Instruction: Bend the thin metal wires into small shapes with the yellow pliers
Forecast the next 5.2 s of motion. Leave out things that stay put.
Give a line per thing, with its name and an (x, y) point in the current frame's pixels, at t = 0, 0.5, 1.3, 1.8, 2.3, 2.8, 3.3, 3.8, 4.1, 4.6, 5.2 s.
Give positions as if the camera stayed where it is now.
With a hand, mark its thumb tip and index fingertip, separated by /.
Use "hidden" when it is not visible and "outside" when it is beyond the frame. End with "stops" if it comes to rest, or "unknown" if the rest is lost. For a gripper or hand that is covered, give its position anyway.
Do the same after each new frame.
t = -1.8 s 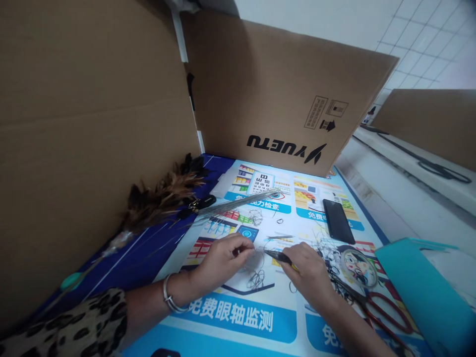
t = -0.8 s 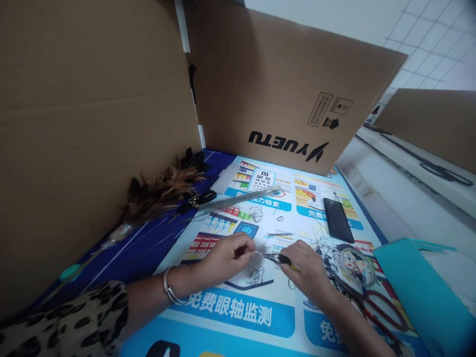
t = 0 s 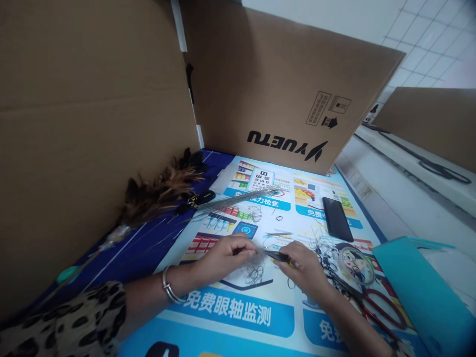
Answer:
yellow-handled pliers: (282, 257) (281, 257) (281, 258) (279, 257) (286, 256) (278, 265) (276, 267) stops
thin metal wire piece: (260, 251) (259, 250) (259, 251) (259, 250) (260, 249) (259, 259) (259, 264) (257, 264) (256, 265) (256, 265) (257, 259)
left hand: (253, 252)/(257, 256) (251, 251)/(254, 256) (256, 260)/(257, 267) (258, 261)/(256, 270) (255, 258)/(254, 264) (257, 261)/(254, 270) (256, 265)/(254, 273) (257, 264)/(253, 273) (256, 264)/(255, 273) (256, 265)/(255, 273) (253, 260)/(254, 268)
right hand: (278, 261)/(277, 257) (277, 262)/(277, 257) (276, 262)/(276, 255) (275, 262)/(275, 255) (281, 259)/(281, 251) (276, 269)/(275, 262) (277, 269)/(275, 265) (275, 271)/(275, 268) stops

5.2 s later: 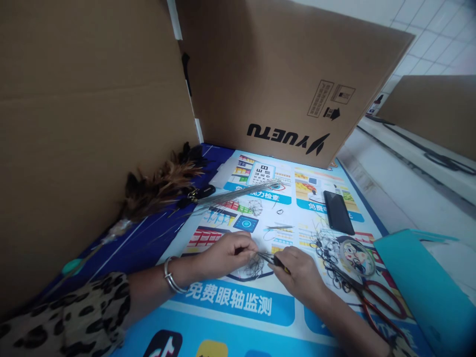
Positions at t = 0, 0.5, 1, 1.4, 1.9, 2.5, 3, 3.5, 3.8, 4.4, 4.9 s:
thin metal wire piece: (258, 252) (259, 251) (257, 252) (257, 251) (257, 250) (257, 253) (257, 253) (257, 252) (257, 239) stops
left hand: (254, 252)/(255, 260) (253, 251)/(255, 259) (252, 252)/(258, 258) (255, 250)/(257, 259) (257, 250)/(257, 258) (256, 252)/(256, 260) (257, 251)/(256, 260) (256, 252)/(256, 260) (253, 239)/(252, 246) (256, 239)/(257, 244) (255, 237)/(256, 243)
right hand: (274, 267)/(275, 263) (276, 264)/(276, 260) (275, 264)/(274, 253) (274, 262)/(274, 248) (273, 262)/(274, 248) (274, 266)/(274, 252) (273, 266)/(274, 254) (274, 265)/(274, 256) (277, 258)/(279, 253) (257, 267)/(270, 261) (261, 265)/(271, 261)

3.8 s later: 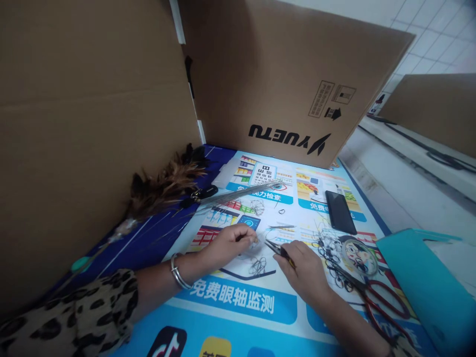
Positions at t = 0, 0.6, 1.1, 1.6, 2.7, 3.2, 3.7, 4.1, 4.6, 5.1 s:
yellow-handled pliers: (283, 253) (273, 256) (274, 256) (273, 259) (288, 249) (285, 252) stops
thin metal wire piece: (260, 238) (259, 241) (259, 241) (258, 242) (264, 246) (265, 243) stops
left hand: (255, 238)/(254, 244) (258, 238)/(259, 242) (258, 235)/(259, 241) (258, 238)/(258, 244) (263, 249)/(260, 255) (263, 245)/(260, 253) (259, 238)/(256, 246) (258, 238)/(256, 244) stops
right hand: (279, 257)/(281, 251) (260, 265)/(273, 259) (264, 263)/(273, 259) (264, 264)/(272, 259) (282, 254)/(284, 251) (281, 256)/(286, 260) (281, 257)/(289, 262) (280, 259)/(283, 262) (282, 261)/(289, 262) (283, 260)/(293, 267)

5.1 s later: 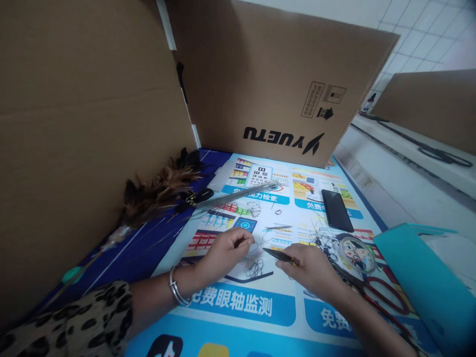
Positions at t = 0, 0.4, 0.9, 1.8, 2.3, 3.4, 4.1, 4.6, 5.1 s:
left hand: (250, 241)/(253, 247) (255, 246)/(259, 251) (260, 252)/(260, 249) (260, 254)/(265, 248) (260, 253)/(259, 254) (257, 246)/(254, 247) stops
right hand: (279, 261)/(290, 267) (280, 260)/(290, 266) (279, 261)/(290, 268) (277, 263)/(290, 271) (275, 267)/(288, 275) (274, 262)/(282, 268) (277, 261)/(278, 260) stops

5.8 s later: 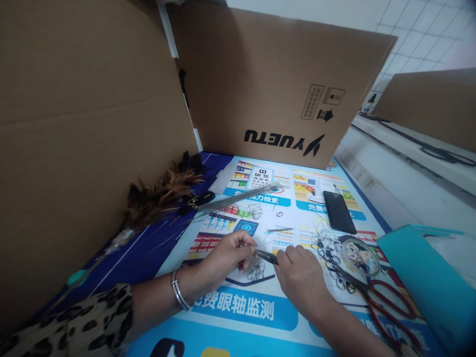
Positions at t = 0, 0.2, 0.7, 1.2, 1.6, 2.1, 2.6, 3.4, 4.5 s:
right hand: (278, 262)/(279, 259) (279, 263)/(279, 259) (281, 263)/(278, 259) (275, 264)/(278, 264) (275, 264)/(277, 265) (276, 265)/(278, 263) (277, 264)/(277, 260) (276, 263)/(277, 263) (275, 266)/(283, 273)

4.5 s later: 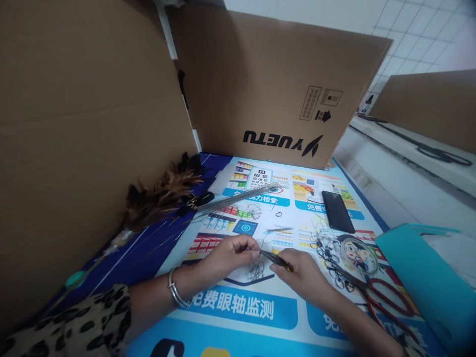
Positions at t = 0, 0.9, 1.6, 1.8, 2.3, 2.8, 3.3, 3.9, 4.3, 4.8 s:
right hand: (274, 265)/(283, 272) (275, 265)/(278, 266) (277, 265)/(278, 265) (278, 266)/(277, 265) (277, 266)/(276, 264) (275, 264)/(276, 265) (275, 262)/(277, 265) (274, 263)/(278, 266) (274, 265)/(278, 267) (275, 265)/(276, 263)

